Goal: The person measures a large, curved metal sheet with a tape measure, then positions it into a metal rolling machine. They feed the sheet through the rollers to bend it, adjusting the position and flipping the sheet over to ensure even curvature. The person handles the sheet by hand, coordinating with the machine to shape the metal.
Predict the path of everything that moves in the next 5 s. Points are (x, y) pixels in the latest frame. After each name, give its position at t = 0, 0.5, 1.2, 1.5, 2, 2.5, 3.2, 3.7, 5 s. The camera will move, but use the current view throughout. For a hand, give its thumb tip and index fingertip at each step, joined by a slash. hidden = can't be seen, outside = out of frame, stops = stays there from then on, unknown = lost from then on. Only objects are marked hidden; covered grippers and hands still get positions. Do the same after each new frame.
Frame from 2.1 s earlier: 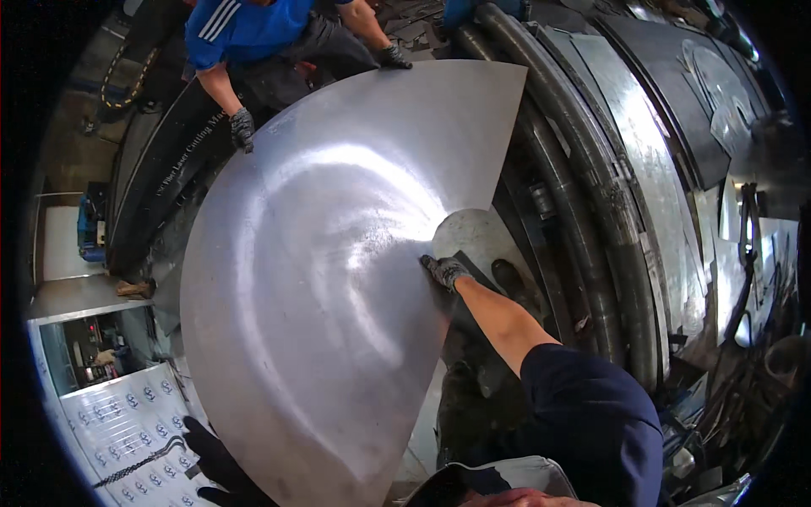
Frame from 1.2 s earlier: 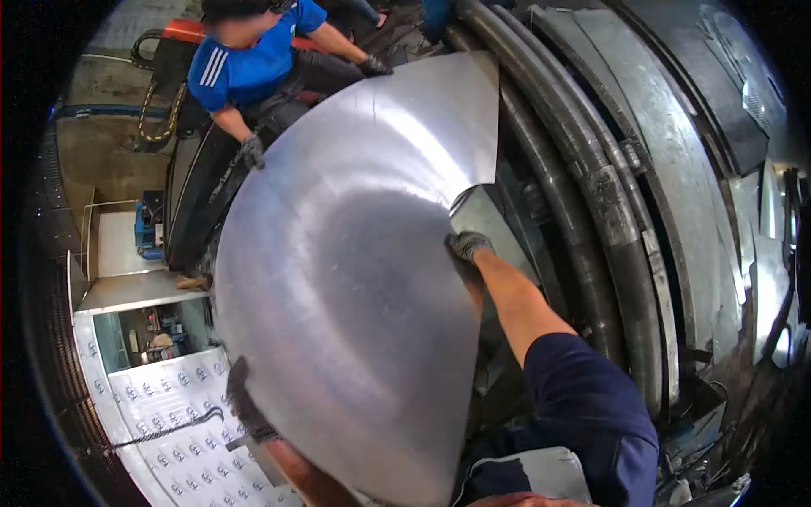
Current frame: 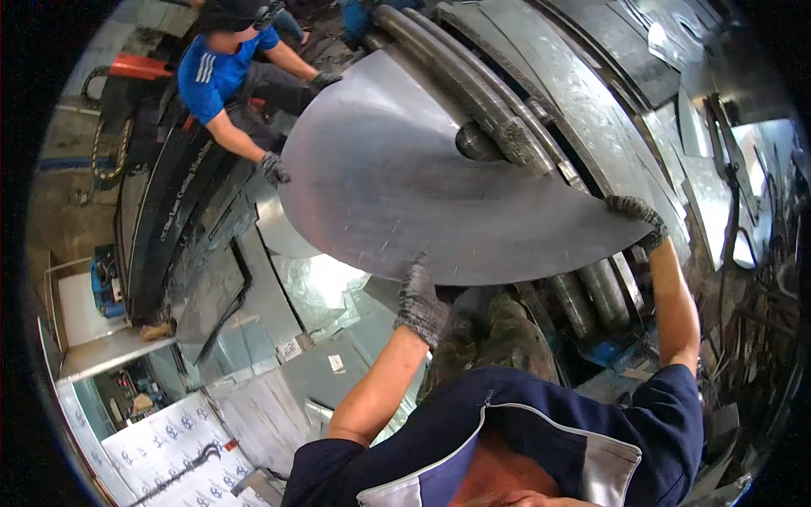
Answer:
large fan-shaped metal sheet: (399, 196) (431, 175) (417, 156) (469, 156) (441, 145) (407, 134) (406, 153) (416, 190) (415, 204)
left hand: (439, 248)/(453, 243) (472, 229)/(486, 223) (399, 205)/(408, 198) (420, 186)/(419, 180) (380, 170)/(383, 168) (379, 172)/(385, 168) (334, 202)/(334, 200) (353, 216)/(352, 211) (371, 252)/(360, 260)
right hand: (616, 207)/(605, 196) (664, 200)/(674, 195) (673, 450)/(666, 447) (729, 433)/(727, 435) (732, 406)/(731, 410) (731, 401)/(730, 404) (679, 402)/(683, 392) (672, 189)/(662, 183) (627, 281)/(628, 289)

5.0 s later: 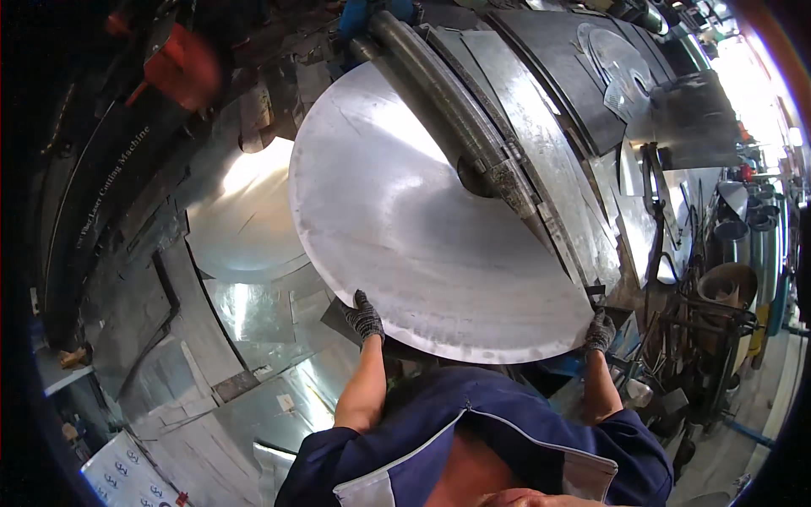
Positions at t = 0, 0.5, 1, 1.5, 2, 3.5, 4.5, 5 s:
large fan-shaped metal sheet: (412, 241) (402, 239) (412, 239) (409, 237) (409, 226) (420, 215) (431, 193) (422, 191)
left hand: (359, 291)/(339, 298) (361, 289)/(347, 296) (358, 283)/(343, 285) (349, 265)/(338, 268) (343, 262)/(330, 264) (396, 298)/(395, 295) (429, 274)/(438, 272) (423, 280)/(438, 279)
right hand: (601, 309)/(598, 315) (596, 309)/(596, 317) (601, 296)/(603, 305) (596, 291)/(596, 299) (585, 301)/(583, 311) (544, 287)/(532, 293) (498, 294)/(489, 294) (509, 276)/(508, 278)

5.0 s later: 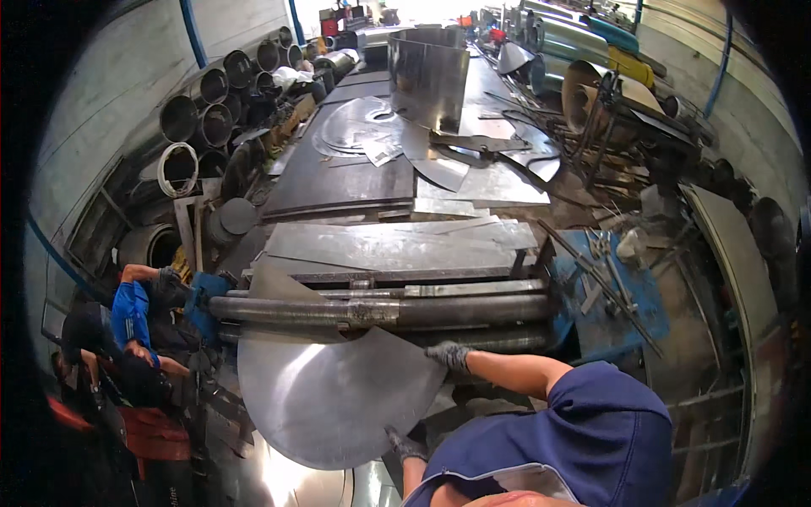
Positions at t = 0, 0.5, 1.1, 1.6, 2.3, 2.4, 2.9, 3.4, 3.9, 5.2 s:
large fan-shaped metal sheet: (323, 387) (318, 392) (317, 387) (326, 383) (310, 377) (316, 391) (314, 380) (315, 370) (316, 370) (307, 374)
left hand: (385, 426)/(398, 413) (379, 425)/(394, 414) (374, 427)/(384, 413) (388, 409)/(393, 399) (378, 410)/(378, 409) (380, 427)/(380, 424) (365, 440)/(366, 434) (356, 440)/(358, 432) (365, 435)/(366, 429) (361, 425)/(366, 424)
right hand: (428, 360)/(434, 358) (429, 361)/(434, 362) (421, 371)/(427, 376) (428, 374)/(430, 363) (544, 344)/(541, 339) (551, 350)/(546, 345) (520, 344)/(518, 346) (548, 355)/(551, 359) (540, 355)/(543, 360) (537, 387)/(536, 385)

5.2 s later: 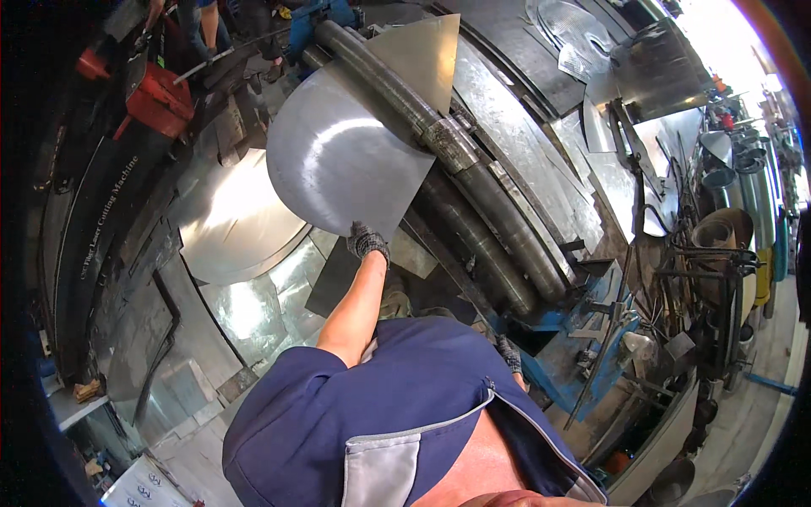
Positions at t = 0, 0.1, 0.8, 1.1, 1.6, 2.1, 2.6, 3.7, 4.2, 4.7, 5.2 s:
large fan-shaped metal sheet: (357, 139) (354, 135) (352, 126) (368, 125) (364, 123) (366, 121) (374, 117) (374, 118) (371, 117) (377, 116) (377, 113)
left hand: (355, 220)/(357, 222) (352, 221)/(354, 223) (345, 207)/(347, 212) (349, 208)/(354, 211) (337, 206)/(346, 207) (332, 205)/(341, 204) (323, 207)/(336, 201) (323, 217)/(334, 215) (323, 215)/(333, 215) (321, 213)/(330, 213) (313, 215)/(322, 216)
right hand: (498, 338)/(497, 335) (495, 330)/(491, 334) (476, 326)/(472, 333) (474, 339)/(478, 335) (480, 322)/(475, 325) (480, 320)/(477, 320) (498, 305)/(496, 309) (493, 279)/(497, 283) (494, 277)/(492, 282) (488, 281)/(497, 276) (491, 266)/(492, 276)

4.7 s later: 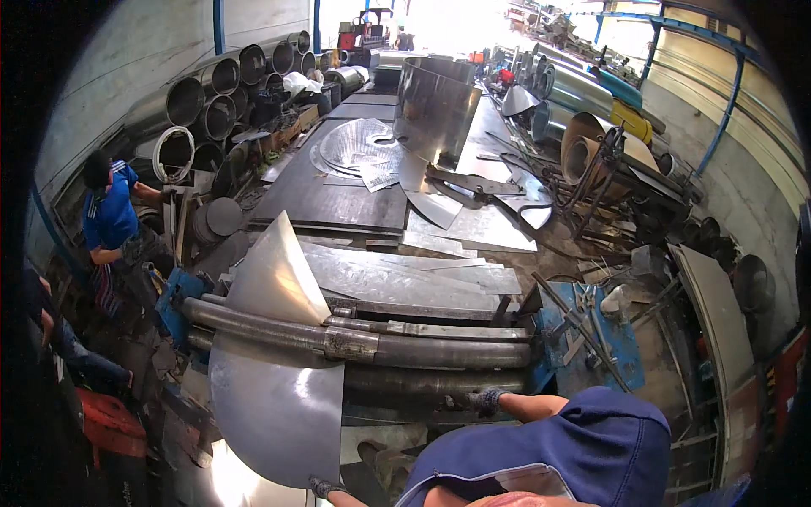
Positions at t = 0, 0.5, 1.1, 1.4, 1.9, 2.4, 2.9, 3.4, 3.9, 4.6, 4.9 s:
large fan-shaped metal sheet: (279, 365) (278, 362) (277, 357) (277, 355) (279, 353) (274, 348) (276, 347) (275, 348) (276, 346) (280, 357) (278, 359)
left hand: (307, 467)/(313, 461) (303, 472)/(309, 467) (300, 473)/(308, 471) (298, 472)/(305, 470) (294, 470)/(302, 469) (282, 467)/(291, 466) (289, 471)/(298, 467) (280, 473)/(285, 475) (277, 474)/(279, 475) (276, 472)/(281, 481) (273, 471)/(274, 480)
right hand: (466, 407)/(469, 395) (455, 400)/(464, 402) (457, 420)/(449, 400) (451, 413)/(452, 403) (449, 407)/(457, 408) (458, 411)/(464, 410) (472, 412)/(478, 412) (465, 404)/(470, 412) (455, 407)/(459, 410) (444, 413)/(448, 415) (440, 415)/(446, 417)

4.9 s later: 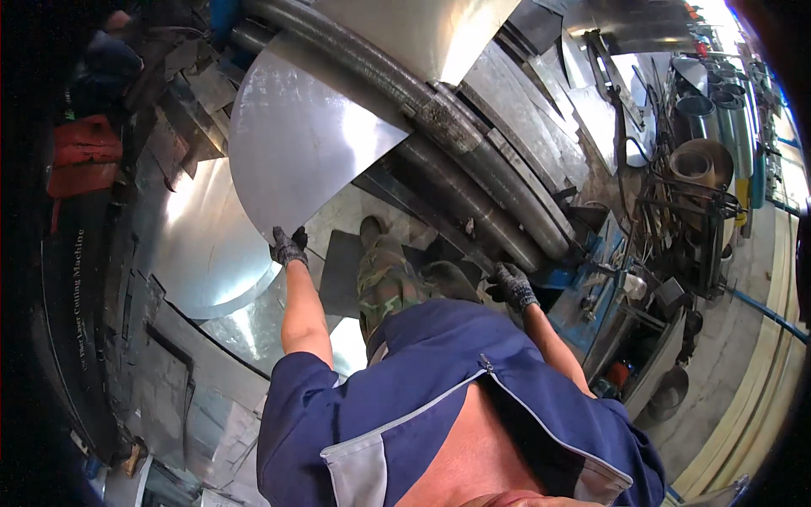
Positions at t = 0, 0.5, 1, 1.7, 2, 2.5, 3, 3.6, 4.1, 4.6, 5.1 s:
large fan-shaped metal sheet: (342, 89) (337, 90) (334, 94) (335, 94) (335, 86) (349, 72) stops
left hand: (276, 226)/(268, 234) (272, 222)/(265, 230) (268, 220)/(265, 225) (263, 212)/(262, 218) (259, 208)/(264, 212) (328, 241)/(306, 242) (357, 300)/(364, 293) (378, 216)/(364, 213) (367, 195)/(363, 198) (375, 196)/(369, 198) (474, 93)/(450, 89)
right hand: (499, 264)/(495, 265) (496, 266)/(493, 267) (491, 264)/(488, 264) (493, 271)/(491, 271) (500, 273)/(498, 274) (503, 281)/(499, 278) (529, 295)/(524, 299) (555, 233)/(549, 233) (558, 249)/(548, 252) (558, 238)/(555, 238) (587, 175)/(579, 180)

